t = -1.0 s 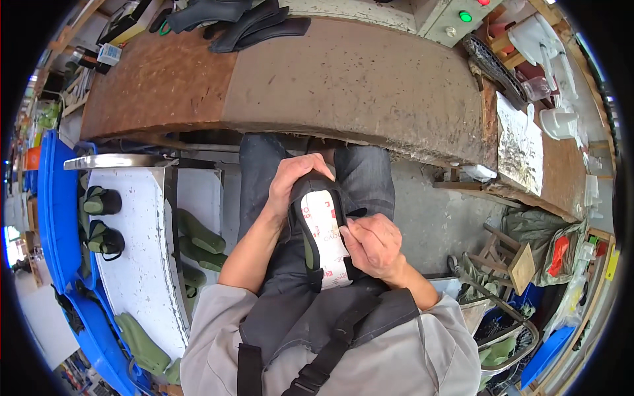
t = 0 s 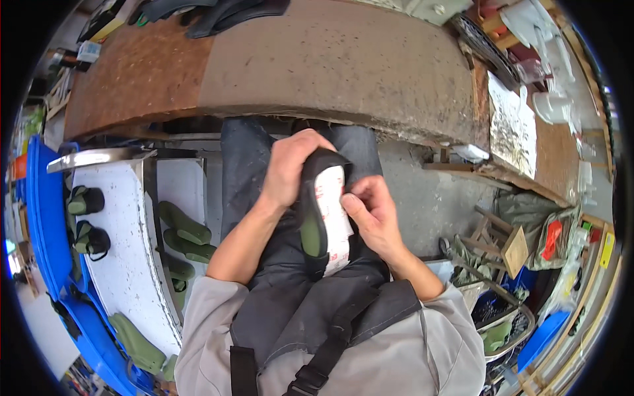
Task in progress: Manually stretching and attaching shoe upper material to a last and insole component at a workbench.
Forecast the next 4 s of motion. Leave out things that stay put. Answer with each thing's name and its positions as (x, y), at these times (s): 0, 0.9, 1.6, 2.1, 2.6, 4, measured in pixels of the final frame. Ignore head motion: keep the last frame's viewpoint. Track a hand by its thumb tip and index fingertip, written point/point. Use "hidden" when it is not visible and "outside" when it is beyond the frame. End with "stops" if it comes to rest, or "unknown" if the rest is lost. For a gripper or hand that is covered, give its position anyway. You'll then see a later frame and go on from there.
green shoe last with black upper and white insole: (327, 213) (330, 205) (320, 210) (323, 213) (319, 215) (320, 231)
left hand: (311, 139)/(331, 158) (329, 147)/(335, 150) (303, 172)/(319, 151) (305, 193)/(316, 153) (302, 207)/(307, 154) (315, 202)/(327, 180)
right hand: (343, 204)/(355, 199) (329, 222)/(352, 232) (313, 234)/(300, 185) (314, 238)/(304, 184) (311, 238)/(303, 188) (324, 200)/(304, 161)

